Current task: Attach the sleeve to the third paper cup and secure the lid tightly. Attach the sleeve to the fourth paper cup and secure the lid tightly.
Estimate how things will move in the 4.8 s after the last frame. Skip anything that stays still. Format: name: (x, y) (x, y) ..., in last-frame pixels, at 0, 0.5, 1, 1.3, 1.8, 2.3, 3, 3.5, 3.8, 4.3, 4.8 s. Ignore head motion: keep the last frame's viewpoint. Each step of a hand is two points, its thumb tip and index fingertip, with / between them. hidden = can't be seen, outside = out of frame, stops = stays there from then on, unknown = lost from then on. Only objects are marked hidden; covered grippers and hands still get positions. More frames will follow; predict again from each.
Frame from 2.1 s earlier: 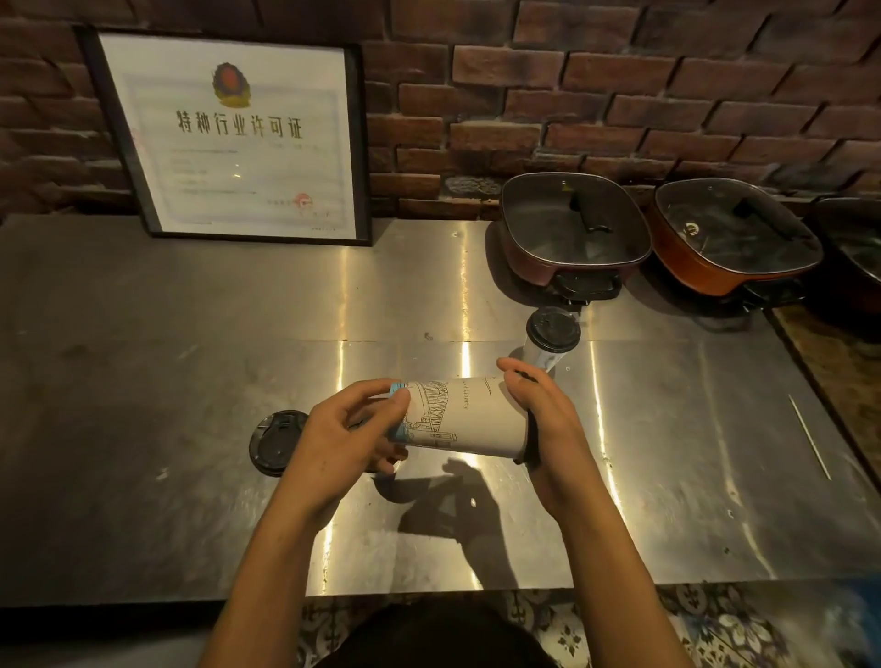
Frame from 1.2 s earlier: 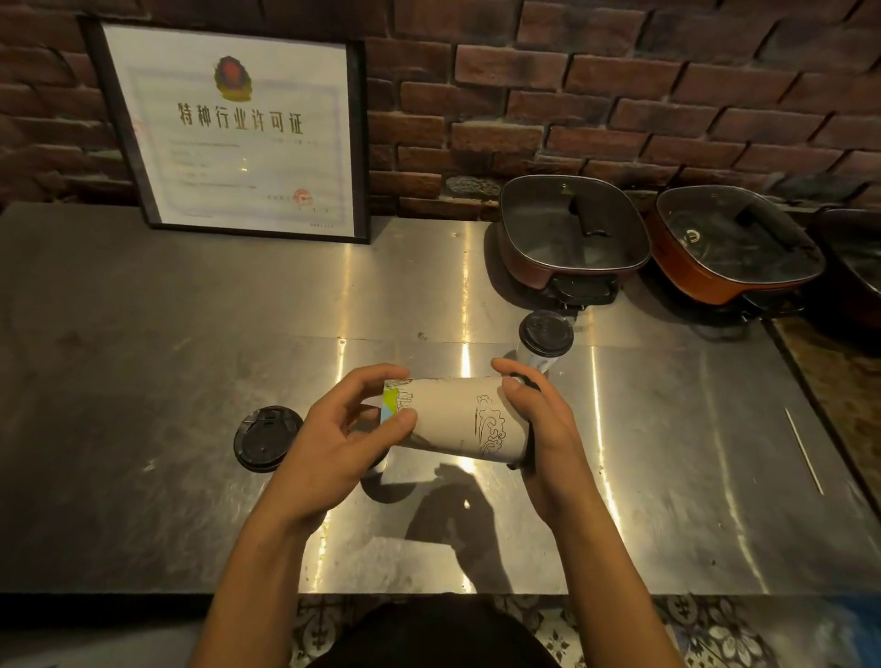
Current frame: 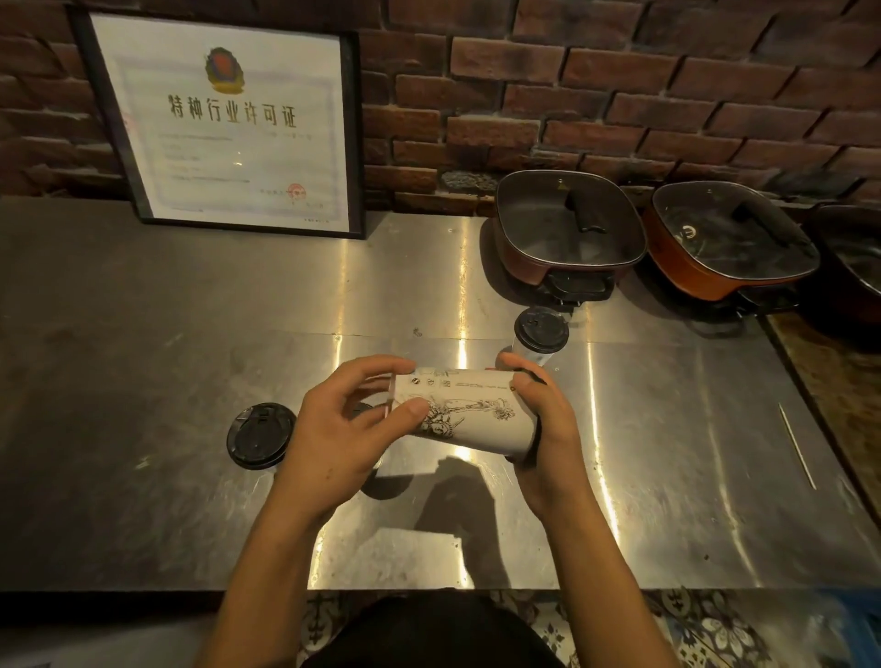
white paper cup with black lid: (464, 409) (506, 424) (480, 428) (358, 460) (270, 517) (272, 527) (239, 527) stops
white paper cup with black lid: (538, 340) (538, 340) (538, 340) (538, 340) (538, 340) (538, 340) (538, 340) (535, 343) (533, 353) (540, 439) (540, 449)
left hand: (420, 406)/(413, 370) (529, 392)/(524, 350) (452, 436)/(457, 385) (288, 452)/(320, 425) (209, 534)/(210, 515) (213, 533)/(217, 513) (304, 396)/(311, 371) (537, 321)/(517, 316) (536, 328)/(511, 327) (562, 427)/(550, 421) (538, 389)/(548, 408)
right hand: (515, 380)/(498, 360) (527, 397)/(494, 393) (525, 402)/(501, 389) (318, 508)/(349, 385) (222, 564)/(255, 457) (222, 570)/(268, 469) (401, 432)/(418, 388) (550, 331)/(568, 307) (555, 333)/(567, 319) (558, 401)/(542, 392) (557, 407)/(543, 418)

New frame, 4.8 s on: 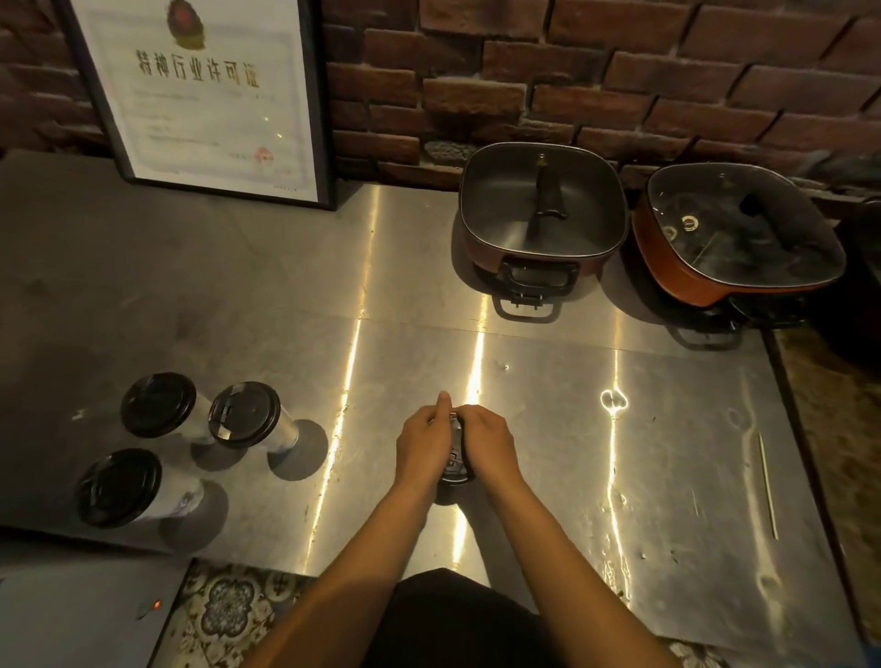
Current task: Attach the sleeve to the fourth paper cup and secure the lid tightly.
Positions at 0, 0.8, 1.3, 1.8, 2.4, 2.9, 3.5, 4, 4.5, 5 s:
white paper cup with black lid: (456, 452) (454, 453) (448, 461) (447, 450) (445, 436) (430, 464) (440, 454) (413, 446) (379, 427) (340, 431)
left hand: (442, 389)/(458, 411) (452, 395)/(465, 434) (437, 388)/(446, 410) (437, 414)/(462, 422) (437, 388)/(458, 402) (414, 415)/(434, 422) (394, 433)/(398, 428) (352, 430)/(362, 417) (299, 430)/(308, 390) (233, 424)/(260, 390)
right hand: (464, 411)/(445, 421) (469, 411)/(448, 425) (469, 406)/(455, 414) (468, 421)/(449, 438) (453, 418)/(464, 400) (415, 467)/(423, 428) (451, 417)/(458, 415) (443, 409)/(435, 407) (398, 408)/(403, 378) (344, 416)/(360, 379)

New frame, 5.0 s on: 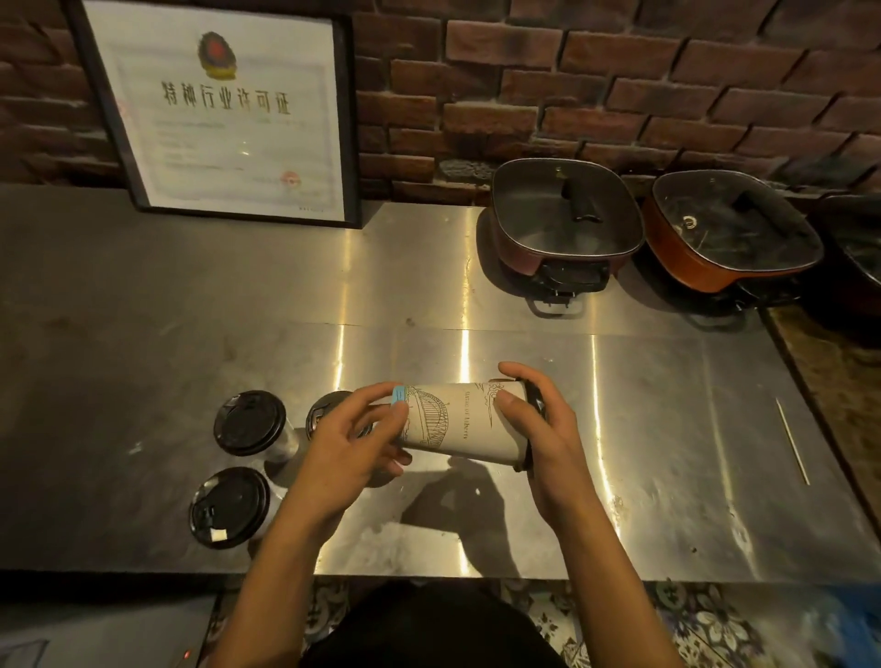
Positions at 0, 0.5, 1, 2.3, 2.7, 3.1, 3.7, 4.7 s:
white paper cup with black lid: (464, 420) (460, 423) (466, 420) (475, 419) (516, 429) (569, 441) (407, 505) (321, 511)
left hand: (403, 414)/(401, 386) (398, 426)/(400, 389) (396, 410)/(399, 383) (426, 428)/(425, 387) (552, 410)/(521, 357) (583, 424)/(569, 378) (377, 508)/(379, 492) (283, 569)/(283, 557)
right hand: (503, 396)/(499, 366) (500, 398)/(495, 366) (509, 394)/(502, 361) (517, 394)/(508, 366) (531, 406)/(497, 404) (588, 413)/(545, 422) (382, 552)/(413, 455) (290, 566)/(376, 460)

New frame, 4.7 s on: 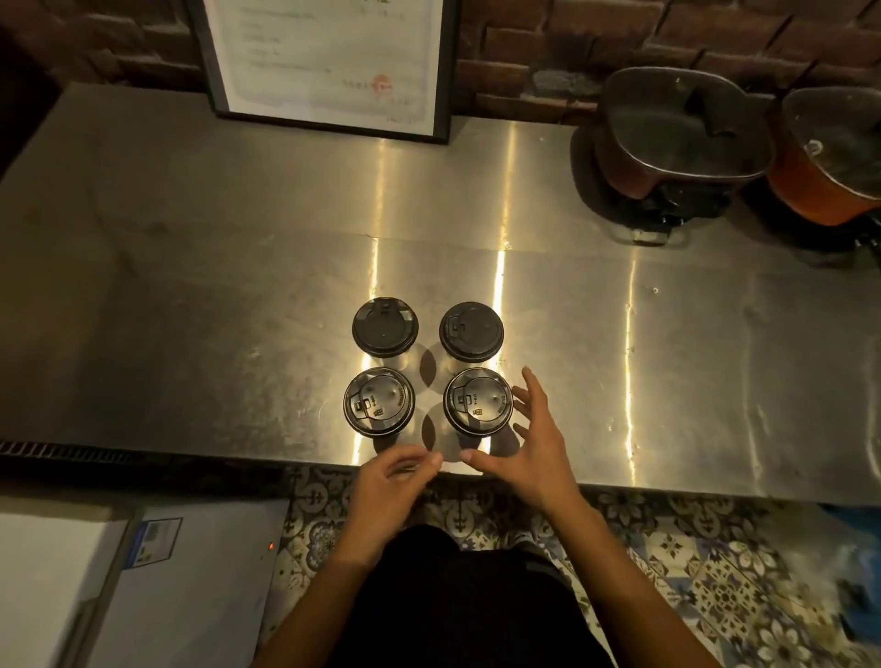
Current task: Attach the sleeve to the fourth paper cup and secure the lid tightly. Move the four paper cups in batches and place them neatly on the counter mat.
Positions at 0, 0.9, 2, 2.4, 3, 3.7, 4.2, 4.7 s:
white paper cup with black lid: (381, 409) (414, 435) hidden hidden hidden hidden hidden hidden
white paper cup with black lid: (476, 409) (540, 434) hidden hidden hidden hidden hidden hidden
left hand: (439, 459)/(432, 450) (457, 461)/(404, 406) unknown
right hand: (458, 454)/(521, 366) (490, 450)/(550, 409) unknown

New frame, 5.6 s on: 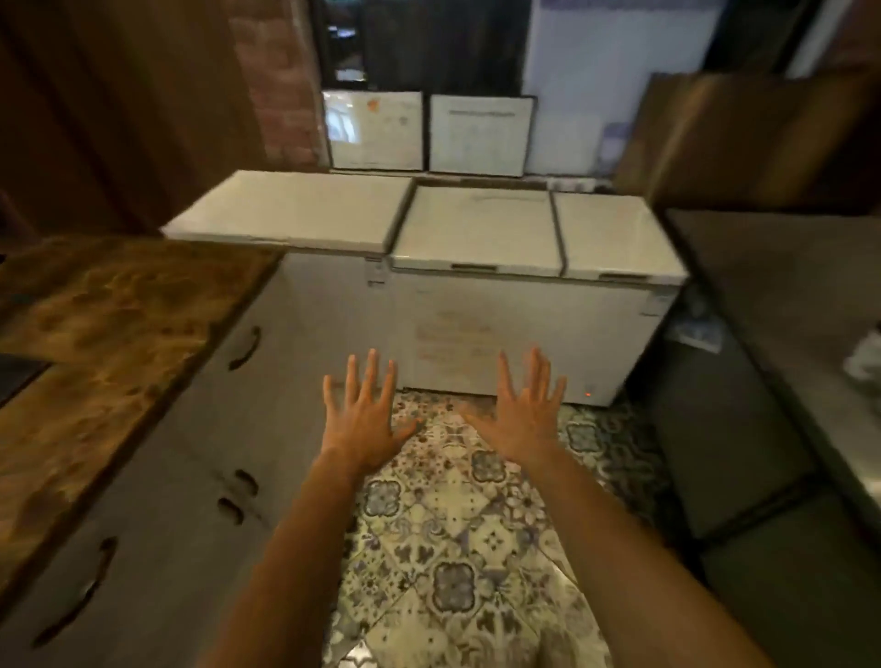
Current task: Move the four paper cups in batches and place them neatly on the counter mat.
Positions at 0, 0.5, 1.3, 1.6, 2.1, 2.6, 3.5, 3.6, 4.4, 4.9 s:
white paper cup with black lid: (867, 354) (867, 354) (867, 354) (864, 351) (880, 334) (818, 295) (386, 251) (303, 258) outside outside
white paper cup with black lid: hidden outside outside outside outside outside (486, 244) (407, 245) outside outside
left hand: (423, 415)/(389, 360) (738, 361)/(701, 316) (858, 344)/(831, 313) (878, 355)/(868, 322) outside (866, 310)/(827, 272) (416, 268)/(378, 237) (335, 272)/(293, 243) outside outside
right hand: (458, 403)/(504, 351) (766, 373)/(830, 353) (866, 361)/outside outside outside outside (455, 262)/(490, 238) (376, 266)/(413, 240) outside outside

